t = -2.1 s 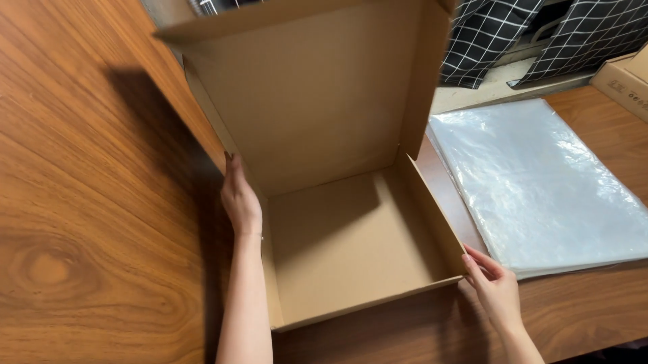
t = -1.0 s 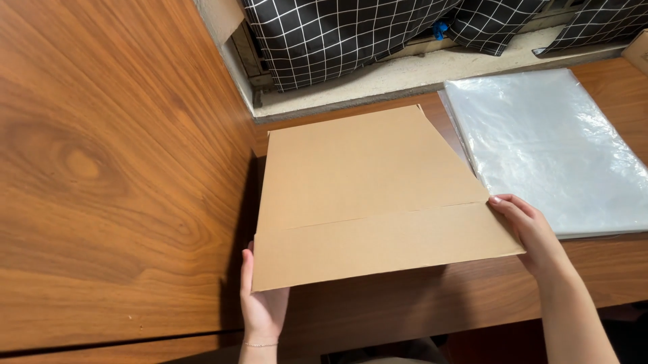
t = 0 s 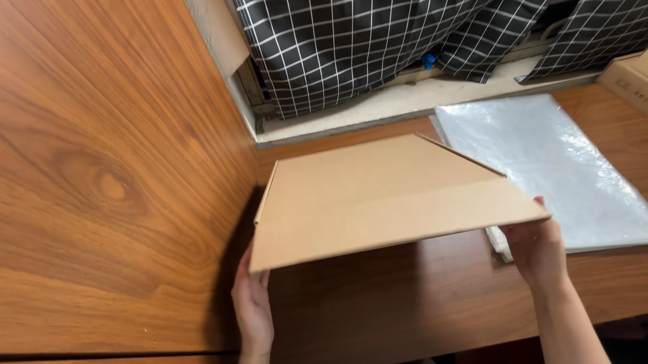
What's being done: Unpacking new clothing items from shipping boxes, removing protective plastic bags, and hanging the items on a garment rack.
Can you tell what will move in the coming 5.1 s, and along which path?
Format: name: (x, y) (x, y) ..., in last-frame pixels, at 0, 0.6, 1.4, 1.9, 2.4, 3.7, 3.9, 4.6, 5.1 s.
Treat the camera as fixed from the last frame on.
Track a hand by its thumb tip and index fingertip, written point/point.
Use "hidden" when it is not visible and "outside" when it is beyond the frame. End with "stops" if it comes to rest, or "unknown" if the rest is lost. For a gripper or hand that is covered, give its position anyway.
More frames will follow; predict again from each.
brown cardboard mailer box: (383, 200) (395, 201) (408, 226) (405, 231) (441, 282) outside outside outside outside
left hand: (242, 268)/(255, 242) (232, 260)/(227, 217) (218, 233)/(222, 192) (244, 245)/(247, 240) (241, 325)/(240, 254) outside outside unknown
right hand: (531, 207)/(519, 207) (613, 170)/(556, 155) outside/(597, 126) (586, 180)/(570, 181) outside/(593, 200) outside outside outside outside

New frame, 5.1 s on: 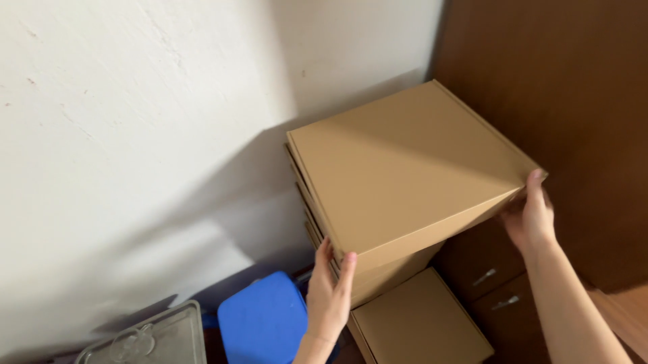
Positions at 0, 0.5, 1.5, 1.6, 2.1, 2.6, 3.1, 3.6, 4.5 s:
brown cardboard mailer box: (410, 172) (389, 145) (406, 191) stops
brown cardboard mailer box: (420, 326) (420, 326) (420, 326) (420, 326) (420, 326) (420, 325) (433, 357) outside outside
left hand: (350, 255)/(331, 237) (342, 218)/(322, 208) outside outside outside outside outside outside outside
right hand: (538, 169)/(523, 174) (501, 135)/(494, 141) (485, 325)/(481, 323) (484, 339)/(480, 338) (491, 346)/(504, 347) (476, 331)/(483, 333) outside (509, 360)/(507, 358) outside

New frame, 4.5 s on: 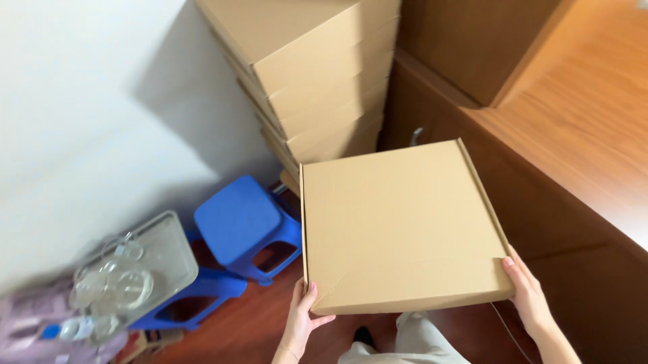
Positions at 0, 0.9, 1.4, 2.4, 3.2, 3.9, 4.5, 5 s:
brown cardboard mailer box: (400, 227) (621, 216) (645, 161) outside outside outside outside outside
left hand: (315, 282)/(319, 275) (493, 188)/(474, 183) (530, 123)/(519, 119) (576, 72)/(559, 88) (627, 37)/(606, 61) outside (635, 80)/(620, 69) (604, 100)/(605, 82)
right hand: (507, 260)/(503, 243) outside outside outside outside outside outside outside

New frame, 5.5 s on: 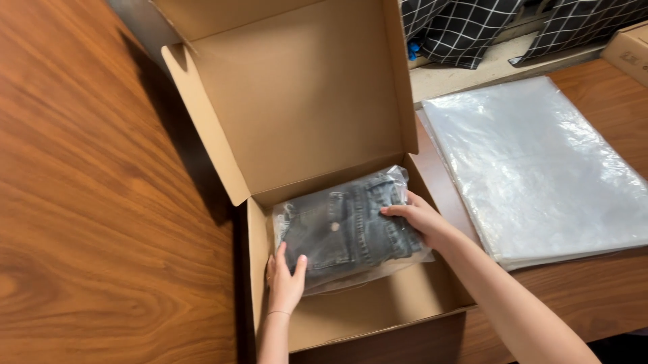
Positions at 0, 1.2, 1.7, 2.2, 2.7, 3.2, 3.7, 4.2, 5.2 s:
gray denim shorts: (346, 225) (605, 184) (584, 191) (604, 138) (514, 124) (522, 115) (515, 119) stops
clear plastic bag: (349, 233) (612, 187) (590, 193) (587, 166) (543, 160) (549, 159) (538, 168) (544, 161) (560, 148)
left hand: (302, 258)/(284, 245) (534, 189)/(521, 202) (535, 189)/(503, 201) (518, 133)/(520, 139) (452, 108)/(465, 112) (523, 133)/(508, 118) (542, 160)/(517, 139) (575, 256)/(570, 225) (568, 228)/(553, 223)
right hand: (382, 211)/(382, 200) outside/(625, 162) outside/(630, 170) (640, 193)/(634, 183) (639, 192)/(626, 184) (640, 190)/(630, 182) (643, 185)/(634, 181) outside outside

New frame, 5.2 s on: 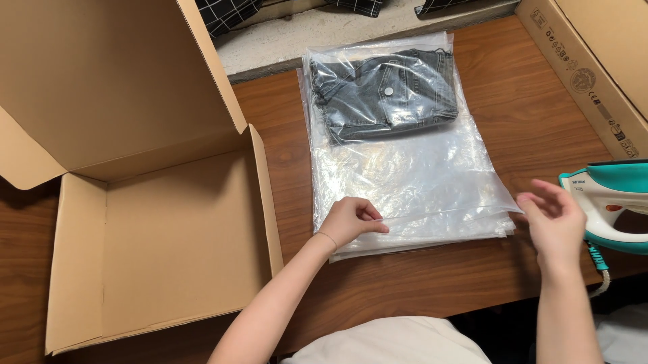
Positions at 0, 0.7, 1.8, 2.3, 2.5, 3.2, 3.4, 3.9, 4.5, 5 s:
gray denim shorts: (385, 95) (385, 95) (391, 94) (392, 95) (392, 105) (430, 276) (456, 336) outside (518, 268) (411, 162)
clear plastic bag: (400, 142) (399, 142) (411, 169) (405, 179) (401, 180) (385, 164) (384, 159) (385, 154) (389, 145) (389, 145)
left hand: (387, 231)/(379, 224) (382, 204)/(365, 201) (362, 75)/(357, 58) (367, 64)/(357, 59) (370, 62)/(357, 58) (374, 97)/(358, 55) (371, 99)/(359, 65) (417, 210)/(419, 169) (423, 168)/(429, 181) (384, 110)/(361, 125)
right hand: (521, 197)/(529, 184) (411, 243)/(405, 240) (376, 123)/(401, 127) (385, 111)/(411, 123) (394, 120)/(417, 132) (470, 253)/(475, 248) (505, 330)/(489, 301) outside/(478, 329) (579, 238)/(546, 204) (452, 130)/(447, 123)

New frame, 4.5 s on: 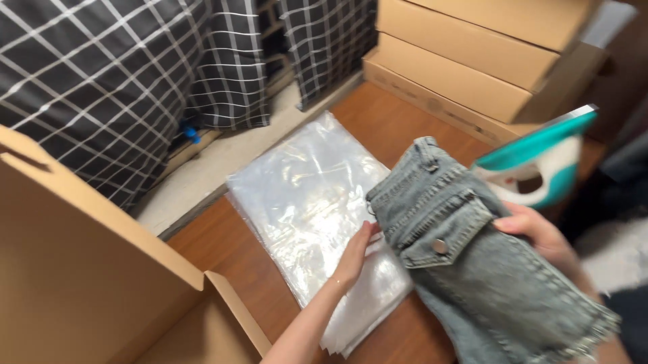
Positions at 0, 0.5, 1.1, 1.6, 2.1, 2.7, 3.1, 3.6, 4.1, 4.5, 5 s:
gray denim shorts: (481, 263) (356, 216) (344, 218) (344, 218) (344, 218) (344, 218) (342, 217) (368, 233) (421, 308) outside outside
left hand: (367, 223)/(378, 228) (312, 194)/(300, 210) (287, 157)/(277, 150) (262, 174)/(252, 168) (295, 238)/(274, 228) (331, 291)/(304, 276) (322, 226)/(298, 235) (333, 236)/(317, 239) (387, 318)/(383, 281) outside outside
right hand: (498, 224)/(463, 208) (370, 180)/(364, 175) (310, 147)/(297, 138) (326, 127)/(327, 113) (384, 186)/(376, 169) (417, 206)/(413, 187) (379, 212)/(377, 193) (395, 209)/(394, 206) (471, 277)/(431, 274) outside outside

